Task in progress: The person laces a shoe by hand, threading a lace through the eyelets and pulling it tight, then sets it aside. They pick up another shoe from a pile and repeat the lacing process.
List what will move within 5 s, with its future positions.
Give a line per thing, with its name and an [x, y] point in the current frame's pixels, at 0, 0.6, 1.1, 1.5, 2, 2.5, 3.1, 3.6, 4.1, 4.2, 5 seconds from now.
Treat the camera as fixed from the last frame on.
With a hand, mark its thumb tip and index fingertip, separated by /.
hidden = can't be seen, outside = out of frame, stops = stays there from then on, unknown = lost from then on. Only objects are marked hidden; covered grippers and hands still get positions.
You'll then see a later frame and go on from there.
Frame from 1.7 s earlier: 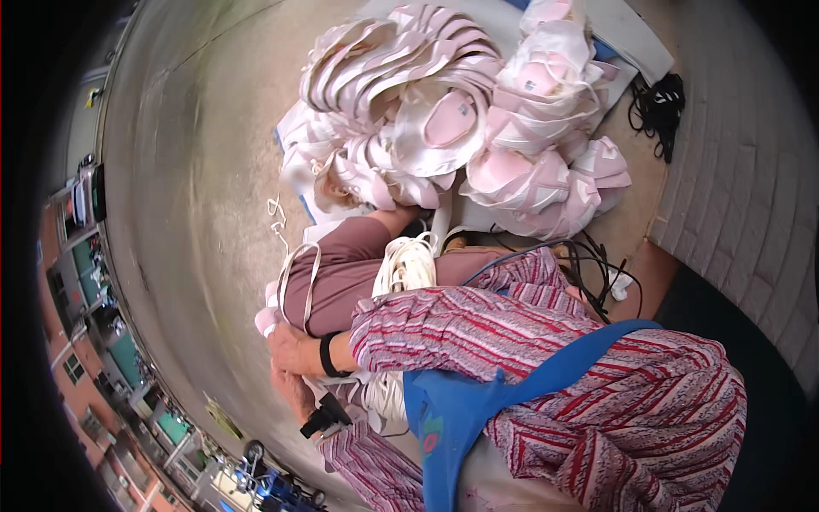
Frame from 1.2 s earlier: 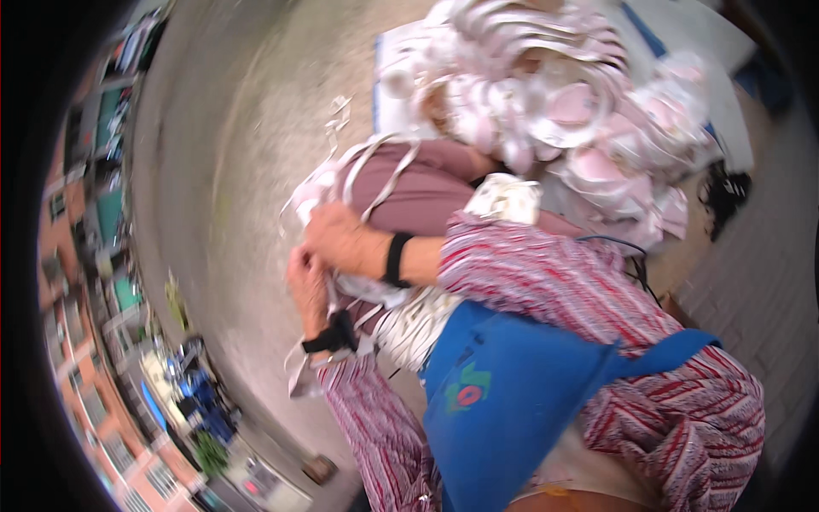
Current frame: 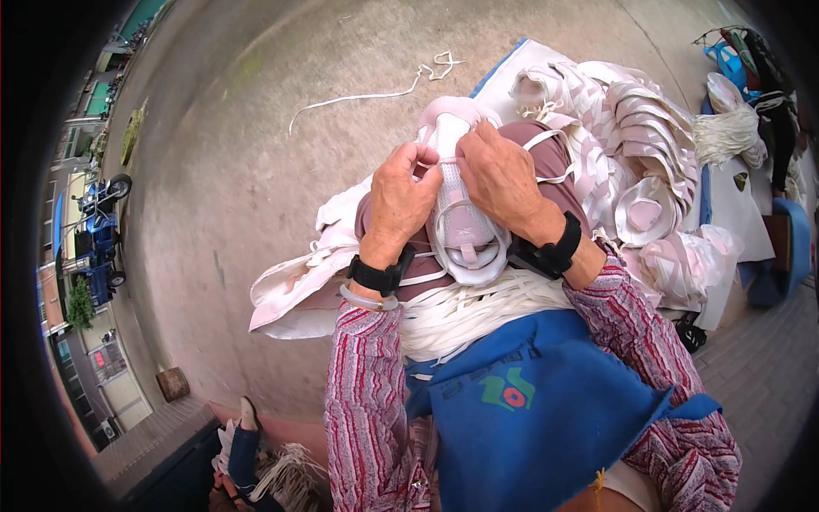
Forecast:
pink and white shoe upper: [458, 192] [483, 189] [499, 191] [493, 189] [476, 197] [468, 187] [447, 187] [426, 178] [418, 171] stops
white shoelace: [448, 160] [537, 162] [523, 151] [475, 167] [460, 167] [457, 162] [437, 154] [409, 134] [398, 125] stops
stack of pink shoe uppers: [708, 250] [708, 250] [708, 250] [695, 269] [692, 263] [684, 245] [672, 241] [697, 244] [694, 256] stops
stack of pink shoe uppers: [668, 271] [668, 271] [668, 271] [668, 271] [668, 271] [668, 271] [668, 271] [668, 271] [634, 314] [635, 319] [658, 316]
left hand: [436, 169]/[431, 159] [400, 165]/[395, 167] [390, 149]/[390, 164] [407, 141]/[405, 158] [394, 148]/[389, 161] [392, 147]/[392, 157] [365, 148]/[378, 153] [358, 138]/[368, 145] [354, 138]/[355, 146] stops
right hand: [465, 161]/[467, 155] [440, 168]/[443, 160] [437, 168]/[440, 161] [683, 240]/[683, 239] [660, 276]/[676, 270] [720, 250]/[723, 259] [622, 261]/[627, 261] [633, 245]/[632, 241] [635, 323]/[642, 328] [631, 332]/[630, 341] [633, 322]/[629, 324]

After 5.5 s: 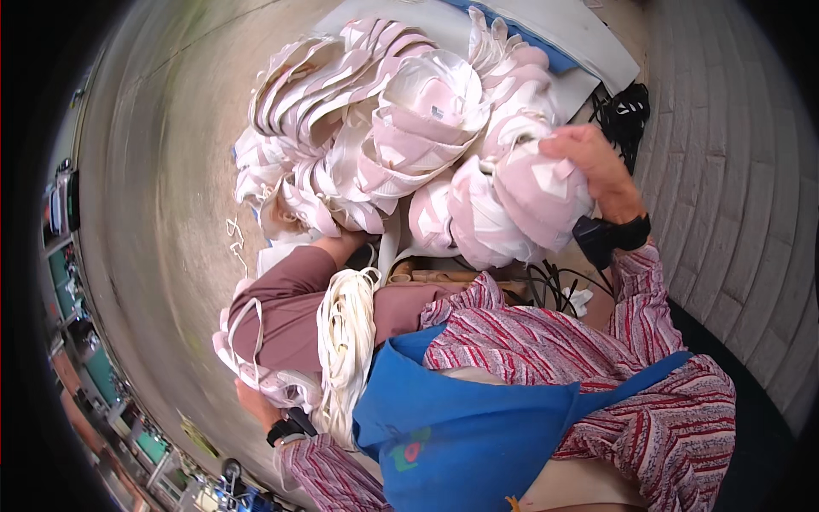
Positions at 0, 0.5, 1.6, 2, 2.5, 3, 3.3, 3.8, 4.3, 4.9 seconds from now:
white shoelace: [250, 339] [260, 344] [266, 340] [266, 351] [271, 349] [291, 330] [277, 329] [254, 392] [253, 420] [257, 410]
stack of pink shoe uppers: [499, 205] [488, 68] [394, 70] [418, 25] [398, 49] [395, 32] stops
left hand: [241, 374]/[249, 373] [241, 377]/[251, 372] [245, 369]/[257, 365] [242, 377]/[254, 372] [246, 372]/[257, 368] [256, 373]/[269, 371] [258, 373]/[270, 367] [276, 431]/[284, 432] [279, 442]/[290, 442] [293, 432]/[292, 431]

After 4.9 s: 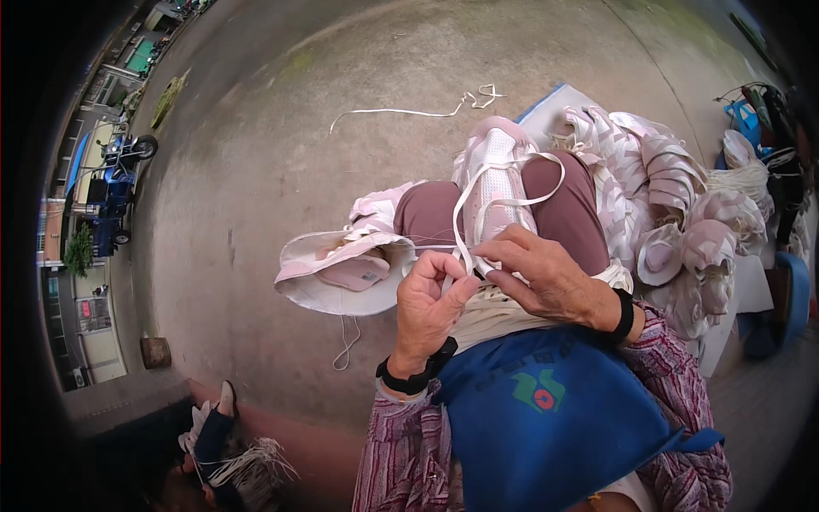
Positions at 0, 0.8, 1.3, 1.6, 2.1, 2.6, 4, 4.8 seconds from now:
white shoelace: [476, 211] [491, 210] [490, 215] [499, 214] [486, 217] [484, 221] [484, 223] [347, 213]
left hand: [473, 278]/[462, 273] [453, 288]/[455, 275] [413, 288]/[416, 270] [386, 299]/[393, 281] [448, 287]/[456, 263] [459, 280]/[460, 259] [473, 272]/[480, 275] [137, 336]/[134, 334]
right hand: [495, 280]/[481, 260] [482, 284]/[466, 263] [529, 273]/[514, 253] [551, 278]/[527, 275] [500, 343]/[495, 347] [488, 266]/[471, 265] [484, 257]/[471, 262] [544, 225]/[534, 219]

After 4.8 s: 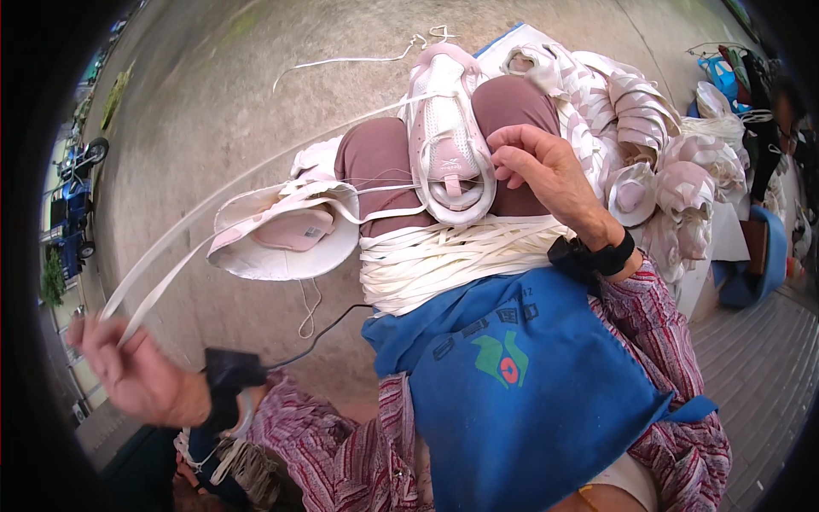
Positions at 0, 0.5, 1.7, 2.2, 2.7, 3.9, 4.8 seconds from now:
white shoelace: [275, 160] [283, 180] [434, 106] [441, 95] [442, 102] [440, 104] [443, 95]
left hand: [85, 346]/[81, 344] [110, 425]/[113, 422] [176, 278]/[164, 256] [221, 198]/[224, 180] [419, 105]/[408, 109] [401, 115]/[398, 116] [382, 107]/[384, 100]

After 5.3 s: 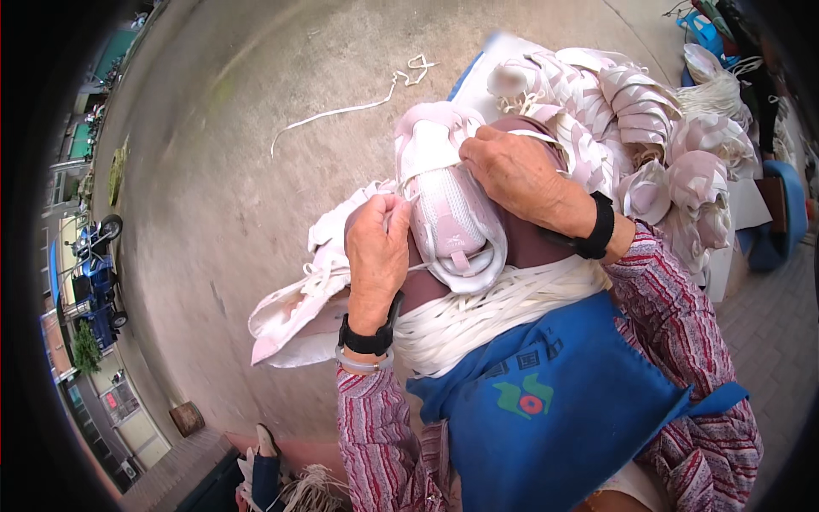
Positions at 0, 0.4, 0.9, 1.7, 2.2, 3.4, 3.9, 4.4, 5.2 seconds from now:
pink and white shoe upper: [448, 198] [450, 198] [450, 195] [449, 197] [444, 195] [468, 181] [455, 194] [448, 179] [447, 177]
white shoelace: [433, 168] [433, 170] [436, 170] [438, 170] [439, 175] [451, 164] [434, 168] [408, 184] [422, 165]
left hand: [403, 203]/[400, 206] [401, 190]/[398, 189] [402, 176]/[403, 177] [422, 202]/[406, 172] [416, 216]/[400, 186] [447, 177]/[438, 174] [432, 190]/[418, 175] [409, 209]/[390, 183] [400, 199]/[396, 178]
right hand: [473, 162]/[481, 161] [472, 163]/[478, 164] [470, 154]/[479, 155] [471, 201]/[475, 171] [473, 199]/[457, 173] [468, 189]/[457, 167] [436, 196]/[438, 186] [421, 208]/[426, 195] [422, 196]/[429, 190]

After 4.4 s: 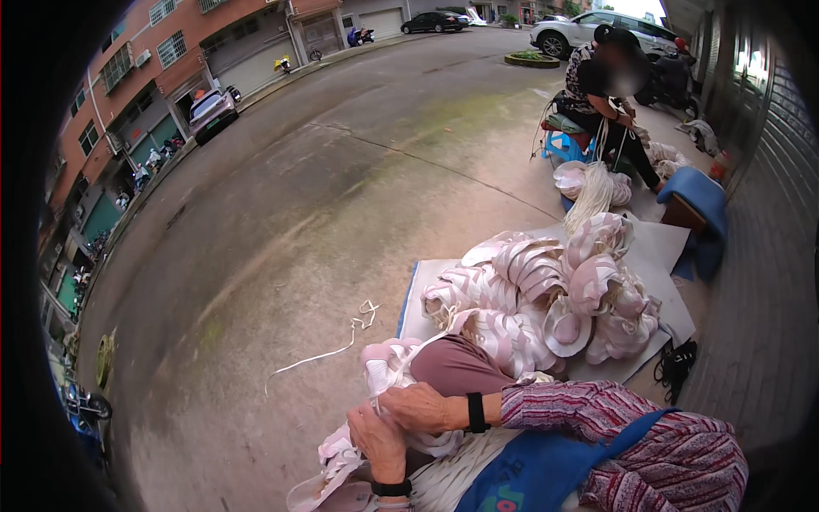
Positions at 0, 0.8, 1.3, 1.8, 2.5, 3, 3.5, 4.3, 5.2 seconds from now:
white shoelace: [380, 401] [386, 387] [402, 370] [404, 366] [392, 425] [393, 423] [383, 406] stops
left hand: [386, 417]/[368, 402] [378, 412]/[371, 399] [384, 412]/[374, 403] [380, 411]/[371, 402] [368, 399]/[366, 400] [370, 397]/[368, 398] [388, 413]/[373, 398] stops

